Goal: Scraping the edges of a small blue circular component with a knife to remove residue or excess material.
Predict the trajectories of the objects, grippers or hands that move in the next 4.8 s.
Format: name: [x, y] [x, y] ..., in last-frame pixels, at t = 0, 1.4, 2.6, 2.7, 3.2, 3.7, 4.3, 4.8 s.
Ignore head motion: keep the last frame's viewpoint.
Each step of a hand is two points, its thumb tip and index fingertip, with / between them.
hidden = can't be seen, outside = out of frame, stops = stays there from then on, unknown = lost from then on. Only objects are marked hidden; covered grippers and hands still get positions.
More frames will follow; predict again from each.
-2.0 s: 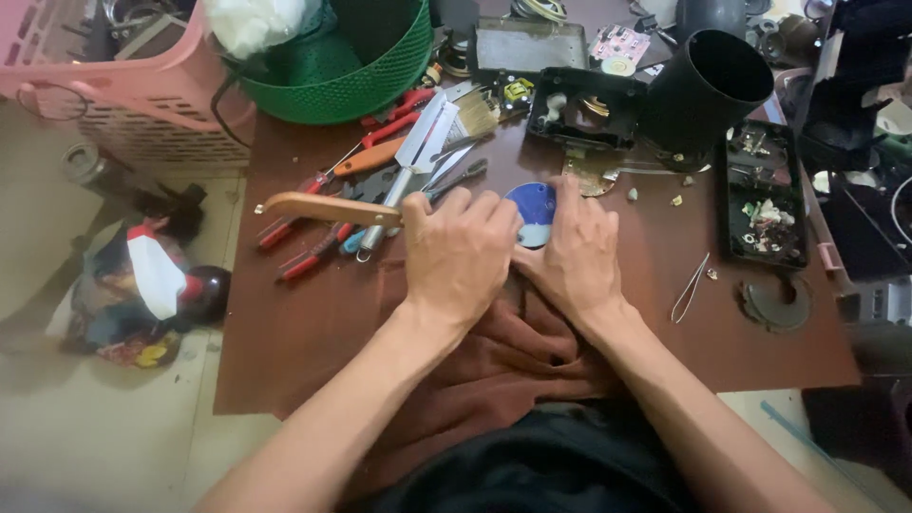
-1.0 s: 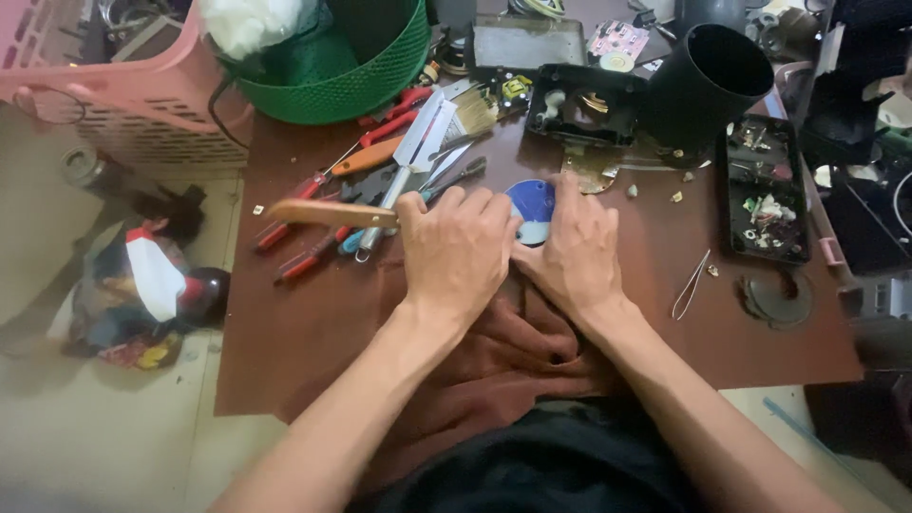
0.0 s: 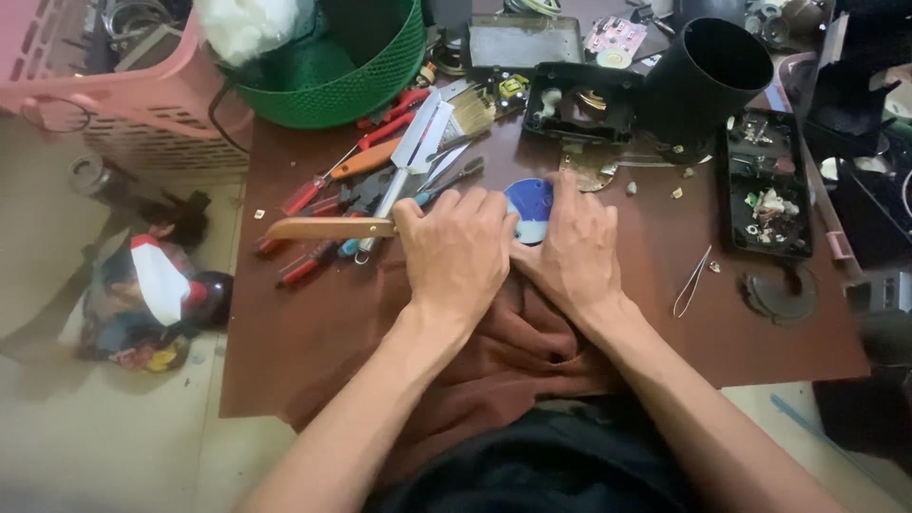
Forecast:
knife with wooden handle: [382, 228] [380, 210] [385, 197] stops
left hand: [512, 217]/[495, 220] [503, 197]/[490, 200] [515, 218]/[500, 206] [509, 192]/[496, 196] stops

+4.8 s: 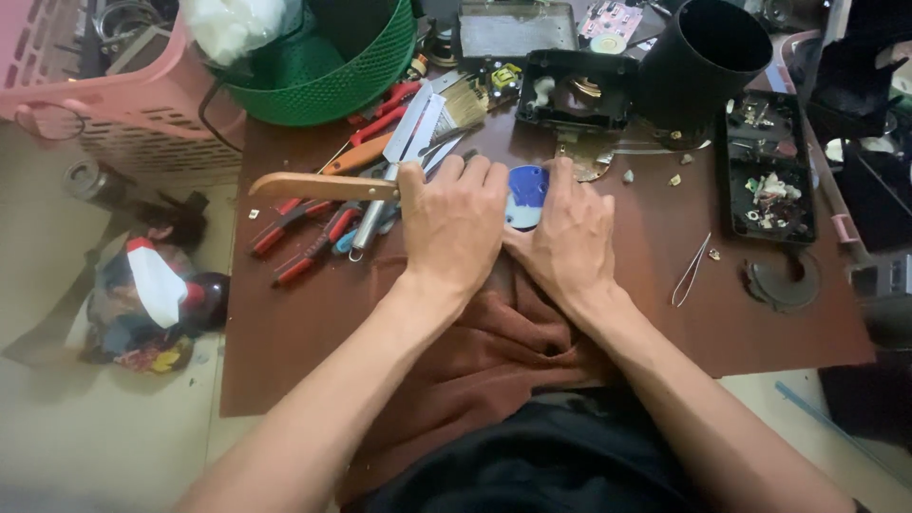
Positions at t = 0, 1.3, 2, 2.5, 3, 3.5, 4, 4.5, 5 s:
knife with wooden handle: [379, 190] [381, 184] [380, 185] [380, 183] [378, 180] [375, 176] [376, 176] [374, 181] [375, 241]
left hand: [500, 187]/[491, 190] [498, 186]/[493, 188] [505, 196]/[493, 189] [506, 199]/[492, 190] [501, 192]/[492, 188] [494, 182]/[487, 181] [497, 189]/[487, 181] [489, 181]/[488, 183] [506, 201]/[494, 209]

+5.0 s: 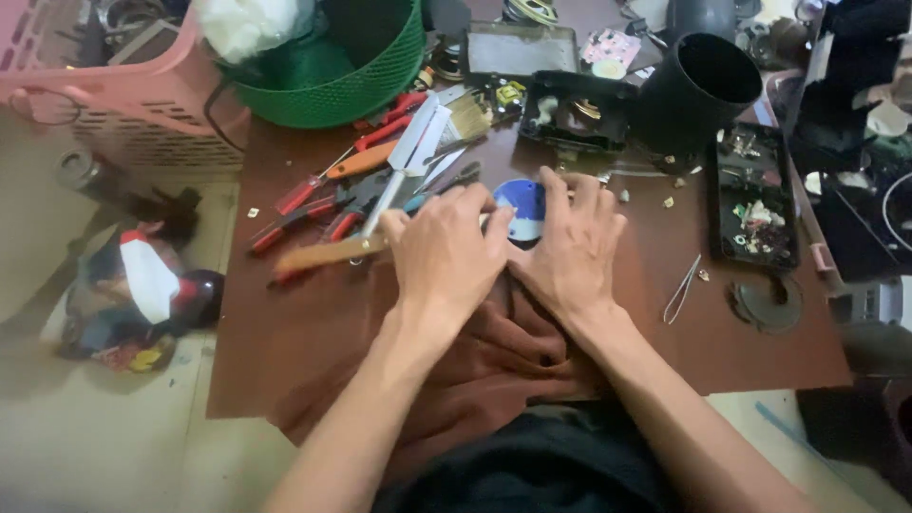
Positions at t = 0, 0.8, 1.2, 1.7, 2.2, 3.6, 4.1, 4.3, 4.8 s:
knife with wooden handle: [373, 245] [358, 343] [389, 257] [421, 217] hidden [423, 237] [403, 312] [435, 322] [464, 346]
left hand: [506, 211]/[492, 218] [459, 278]/[464, 269] [395, 224]/[414, 201] [364, 183]/[354, 125] [472, 236]/[480, 205] [481, 246]/[478, 245] [483, 252]/[488, 248] [489, 256]/[491, 253] [505, 264]/[514, 251]
right hand: [507, 225]/[546, 177] [557, 198]/[556, 240] [503, 223]/[537, 177] [501, 230]/[548, 208] [498, 255]/[526, 186] [492, 250]/[535, 187] [492, 255]/[528, 189] [496, 257]/[527, 187] [507, 256]/[526, 189]

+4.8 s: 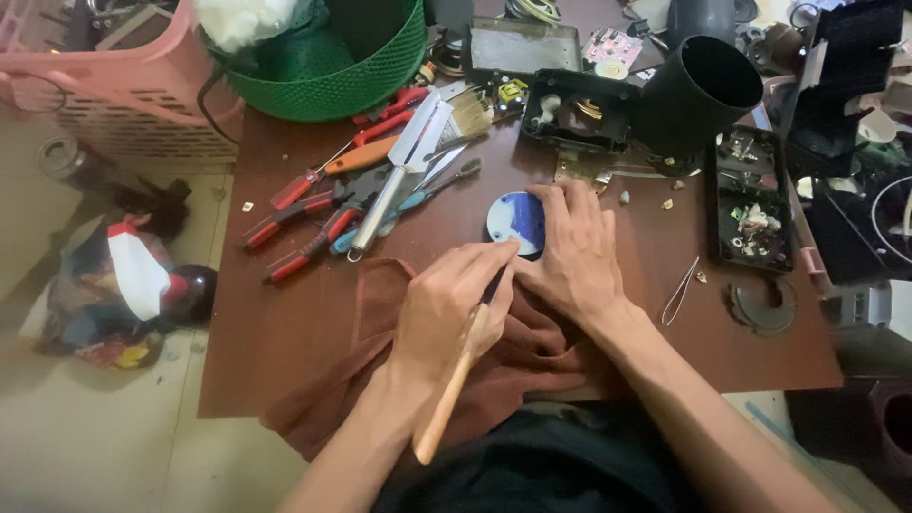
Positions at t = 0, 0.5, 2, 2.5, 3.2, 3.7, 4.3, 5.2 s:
knife with wooden handle: [469, 346] [469, 336] [399, 232] [392, 159] [432, 102] [453, 90] [463, 97] [468, 102]
left hand: [511, 265]/[521, 251] [520, 261]/[514, 247] [487, 216]/[487, 214] [469, 187]/[474, 176] [490, 168]/[491, 183] [495, 164]/[494, 175] [501, 175]/[504, 190] [512, 184]/[507, 192]
right hand: [510, 256]/[531, 190] [516, 262]/[531, 192] [497, 253]/[535, 192] [488, 257]/[526, 193] [485, 259]/[523, 194] [494, 273]/[517, 191] stops

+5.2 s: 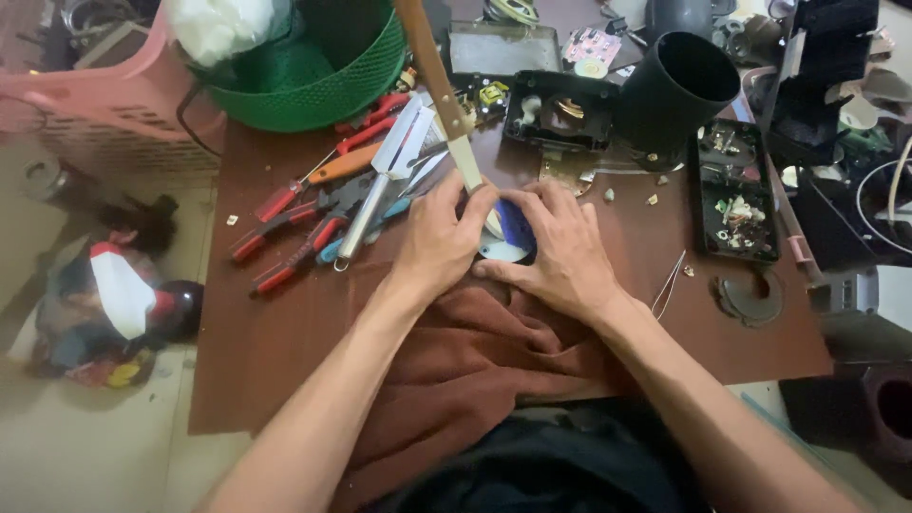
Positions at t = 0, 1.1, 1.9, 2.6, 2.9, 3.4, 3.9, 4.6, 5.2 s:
knife with wooden handle: [447, 107] [427, 101] [442, 109] [419, 109] [429, 110] [404, 120] [395, 125] [391, 132] [411, 131]
left hand: [495, 187]/[491, 195] [476, 173]/[474, 184] [484, 183]/[482, 192] [470, 175]/[468, 184] [476, 178]/[471, 193] [466, 183]/[456, 200] [483, 187]/[475, 202] [462, 185]/[453, 199] [469, 190]/[465, 207]

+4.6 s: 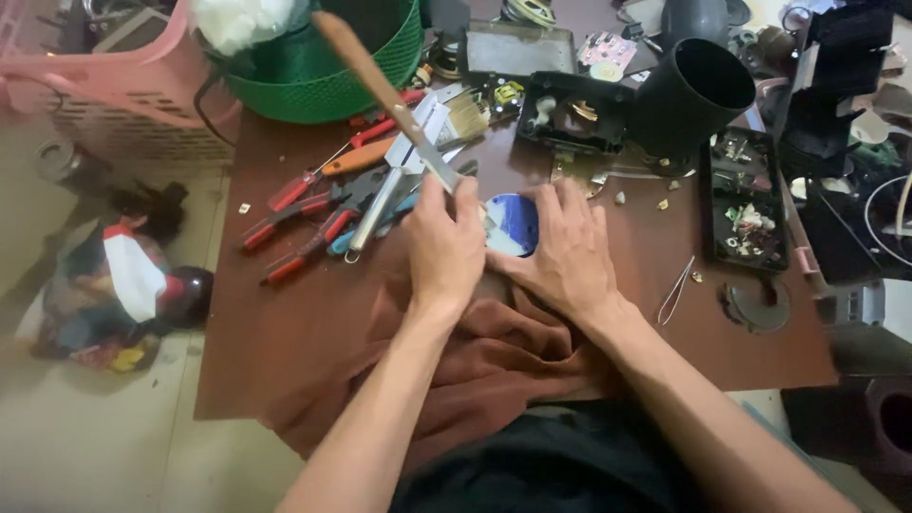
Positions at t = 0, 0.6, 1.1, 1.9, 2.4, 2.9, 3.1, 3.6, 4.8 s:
knife with wooden handle: [408, 125] [427, 125] [416, 122] [408, 121] [421, 122] [414, 123] [424, 123] [418, 118] [421, 133]
left hand: [476, 180]/[466, 195] [483, 185]/[478, 203] [469, 180]/[476, 197] [480, 182]/[474, 199] [480, 184]/[475, 202] [477, 180]/[471, 193] [485, 186]/[491, 205] [494, 186]/[494, 210] [495, 184]/[486, 189]
right hand: [486, 256]/[524, 196] [492, 256]/[523, 198] [491, 256]/[527, 198] [485, 255]/[525, 197] [495, 249]/[523, 195] [491, 256]/[525, 198] [496, 250]/[523, 195] [491, 254]/[527, 196] [499, 228]/[520, 188]

